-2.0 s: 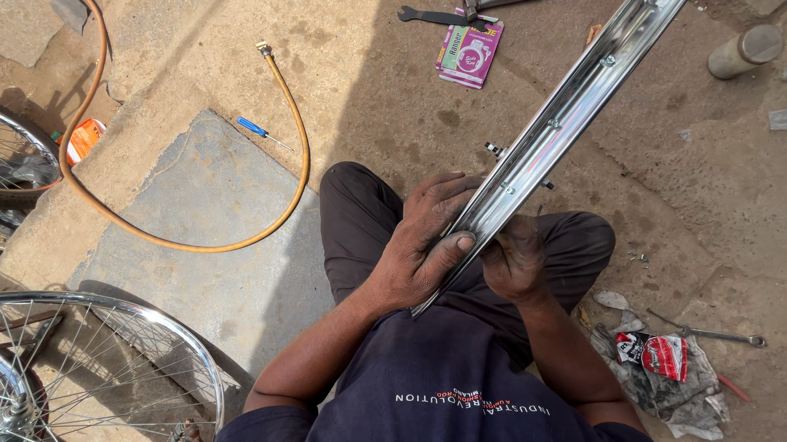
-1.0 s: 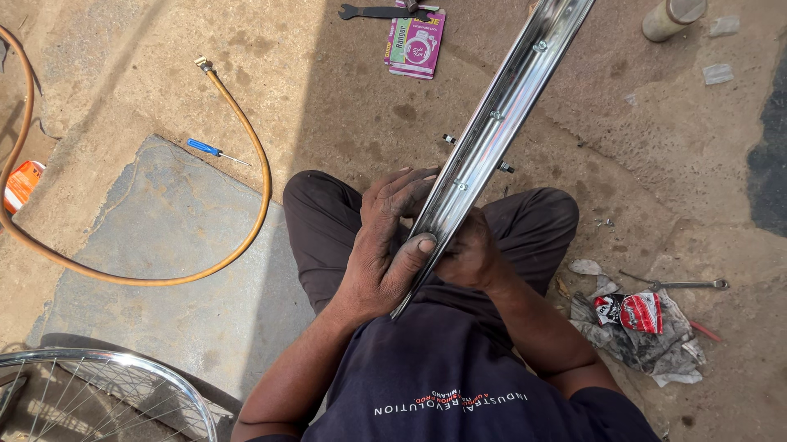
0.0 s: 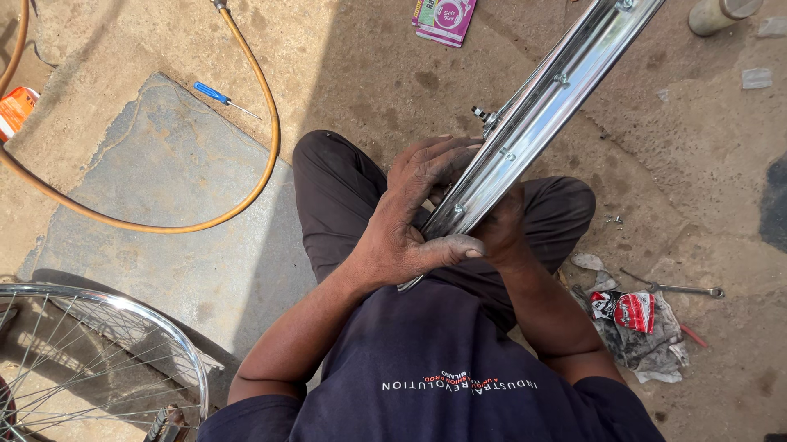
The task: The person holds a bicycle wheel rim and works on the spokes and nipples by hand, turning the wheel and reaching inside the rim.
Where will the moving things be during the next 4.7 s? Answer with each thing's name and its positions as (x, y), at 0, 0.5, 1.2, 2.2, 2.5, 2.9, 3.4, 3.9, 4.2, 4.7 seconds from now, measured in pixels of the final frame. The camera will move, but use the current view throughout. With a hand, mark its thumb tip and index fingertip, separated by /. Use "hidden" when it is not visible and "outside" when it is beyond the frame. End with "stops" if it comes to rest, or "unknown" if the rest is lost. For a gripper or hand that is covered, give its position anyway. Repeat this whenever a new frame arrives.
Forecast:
left hand: (478, 266)/(464, 159) (506, 150)/(513, 92) (444, 210)/(458, 158) (434, 216)/(445, 148) (421, 223)/(439, 148) (421, 224)/(440, 149) (427, 226)/(447, 152) (440, 227)/(457, 146) (471, 176)/(475, 119) (451, 208)/(462, 156)
right hand: (440, 222)/(450, 177) (498, 207)/(541, 180) (456, 238)/(462, 210) (444, 242)/(474, 191) (433, 213)/(437, 190) (426, 217)/(439, 189) (433, 212)/(445, 187) (437, 205)/(459, 168) (446, 243)/(469, 200) (459, 204)/(462, 172)

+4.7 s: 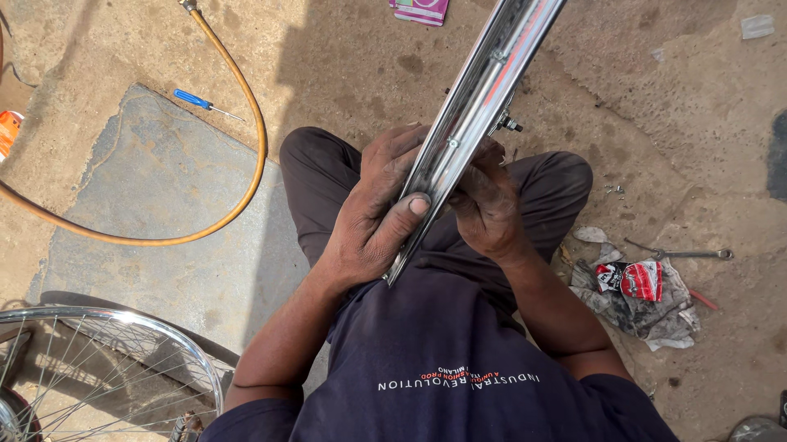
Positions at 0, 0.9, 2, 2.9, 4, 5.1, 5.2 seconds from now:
chrome spoked bicycle wheel: (487, 114) (489, 111) (493, 115) (478, 115) (565, 138) (575, 145) (573, 145)
left hand: (427, 204)/(436, 147) (419, 213)/(419, 148) (420, 212)/(420, 145) (393, 223)/(411, 142) (435, 230)/(429, 167) (457, 214)/(458, 163) (452, 222)/(455, 170)
right hand: (440, 195)/(440, 163) (425, 185)/(435, 170) (417, 200)/(426, 181) (421, 235)/(435, 182) (434, 257)/(455, 217) (465, 222)/(490, 219) (467, 213)/(483, 203)

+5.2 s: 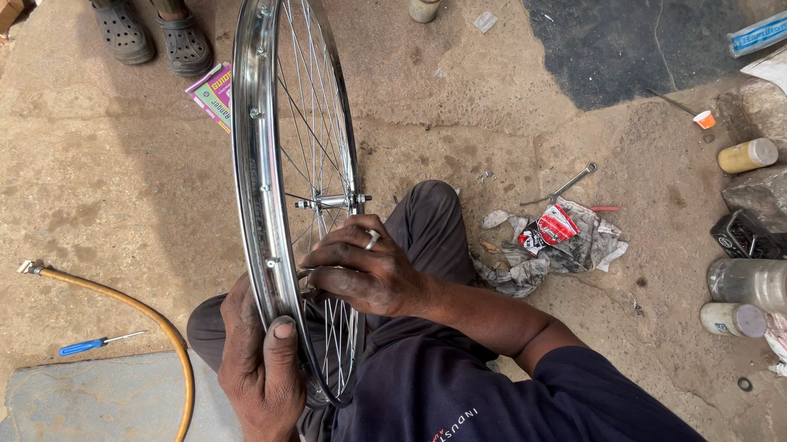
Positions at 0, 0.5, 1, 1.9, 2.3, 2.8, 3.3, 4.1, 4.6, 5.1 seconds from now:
chrome spoked bicycle wheel: (332, 201) (320, 202) (284, 217) (267, 226) (263, 237) (277, 223) (280, 221) (288, 215) (281, 216) (262, 232)
round metal spoke key: (314, 276) (309, 303) hidden hidden hidden hidden hidden hidden hidden hidden
left hand: (282, 318)/(268, 276) (284, 320)/(272, 280) (248, 339)/(244, 266) (246, 328)/(233, 259) (260, 250)/(242, 202) (277, 316)/(256, 267) (279, 318)/(254, 269) (285, 316)/(257, 266) (273, 324)/(249, 267) (250, 346)/(239, 272)
right hand: (315, 291)/(315, 279) (311, 318)/(301, 291) (319, 319)/(311, 270) (306, 313)/(293, 278) (312, 313)/(309, 275) (313, 297)/(292, 275) (315, 301)/(300, 275) (306, 301)/(302, 264) (315, 301)/(297, 271) (310, 306)/(293, 264)

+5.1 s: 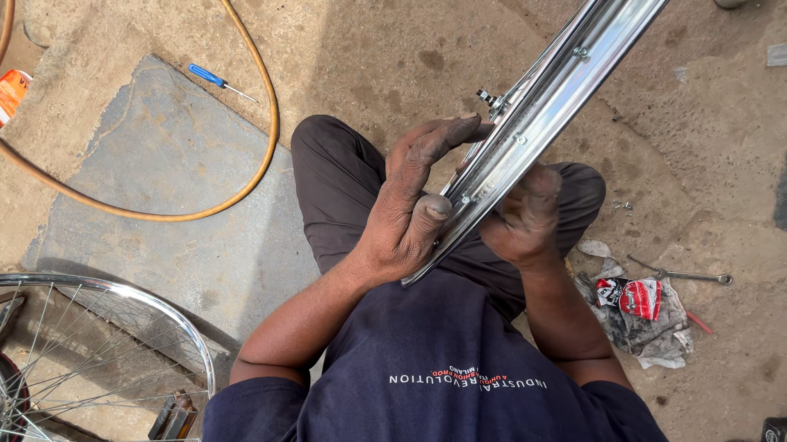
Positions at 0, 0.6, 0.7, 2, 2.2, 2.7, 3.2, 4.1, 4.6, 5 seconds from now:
chrome spoked bicycle wheel: (509, 114) (509, 117) (510, 117) (531, 115) (531, 111) (528, 108) (522, 108) (507, 112) stops
left hand: (441, 209)/(459, 132) (450, 210)/(460, 132) (448, 208)/(457, 133) (471, 208)/(484, 153) (465, 215)/(475, 160) (462, 208)/(466, 148) (481, 259)/(461, 145) (492, 255)/(473, 150) (494, 256)/(476, 150) (495, 261)/(478, 156)
right hand: (459, 210)/(491, 165) (443, 190)/(460, 158) (444, 211)/(473, 167) (481, 213)/(487, 183) (476, 197)/(472, 177) (430, 209)/(449, 183) (437, 217)/(458, 178) (461, 225)/(472, 177) (475, 218)/(500, 182) (462, 240)/(474, 187)

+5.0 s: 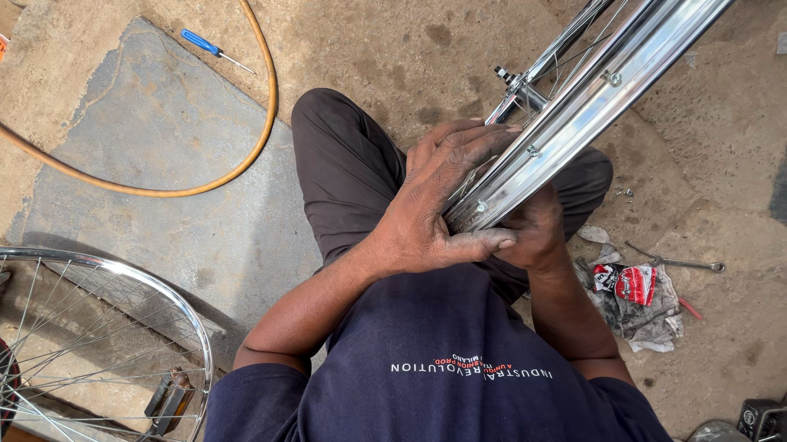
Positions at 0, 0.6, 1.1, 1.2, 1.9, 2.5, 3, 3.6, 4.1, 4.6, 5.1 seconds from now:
chrome spoked bicycle wheel: (528, 93) (538, 93) (539, 94) (539, 94) (539, 97) (537, 96) (525, 98) (529, 101) (526, 102) (531, 102) (557, 107)
round metal spoke key: hidden hidden hidden hidden hidden (450, 177) (453, 176) (453, 177) (457, 177) (477, 180) (498, 183)
left hand: (511, 254)/(499, 143) (480, 211)/(498, 151) (472, 187)/(477, 122) (476, 182)/(480, 121) (482, 190)/(477, 124) (471, 204)/(479, 128) (461, 207)/(475, 129) (467, 207)/(477, 131) (469, 208)/(477, 132) (495, 201)/(488, 126) (549, 142)/(550, 78)
right hand: (475, 231)/(491, 176) (537, 160)/(563, 141) (493, 151)/(487, 135) (490, 158)/(487, 141) (464, 192)/(506, 151) (451, 187)/(476, 153) (466, 188)/(485, 146) (462, 182)/(487, 147) (501, 181)/(495, 147) (471, 205)/(494, 178) (470, 223)/(493, 167)

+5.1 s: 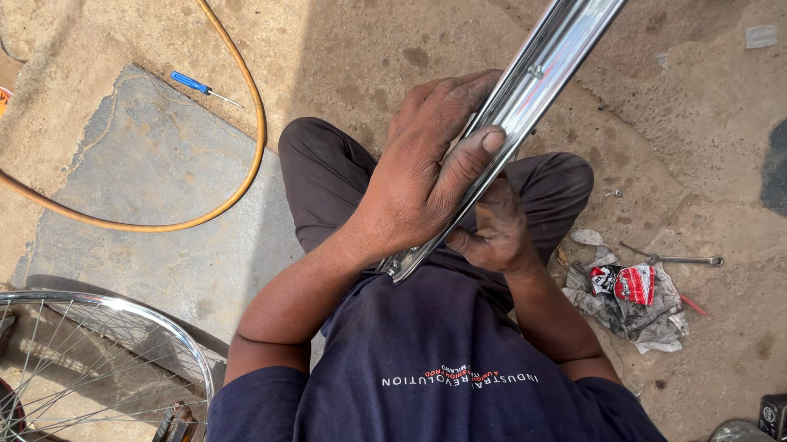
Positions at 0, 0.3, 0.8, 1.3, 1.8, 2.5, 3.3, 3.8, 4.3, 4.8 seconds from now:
chrome spoked bicycle wheel: (504, 110) (505, 105) (514, 98) (516, 100) (513, 100) (526, 124) (507, 112) (503, 85) (503, 76) (500, 77)
round metal spoke key: (468, 186) (480, 187) (469, 189) (457, 192) (448, 201) (467, 190) (457, 190) (452, 190) (459, 171) (454, 170)
left hand: (499, 143)/(496, 85) (483, 145)/(484, 91) (465, 174)/(472, 114) (433, 180)/(449, 131) (427, 213)/(428, 160) (448, 200)/(452, 148) (437, 194)/(438, 147) (435, 189)/(433, 140) (435, 186)/(439, 143) (428, 186)/(428, 142)
right hand: (446, 227)/(463, 172) (455, 205)/(481, 182) (476, 162)/(479, 143) (450, 198)/(470, 170) (432, 208)/(440, 186) (459, 194)/(466, 175) (437, 195)/(459, 150) (432, 210)/(464, 162) (442, 182)/(443, 148) (436, 171)/(442, 153)

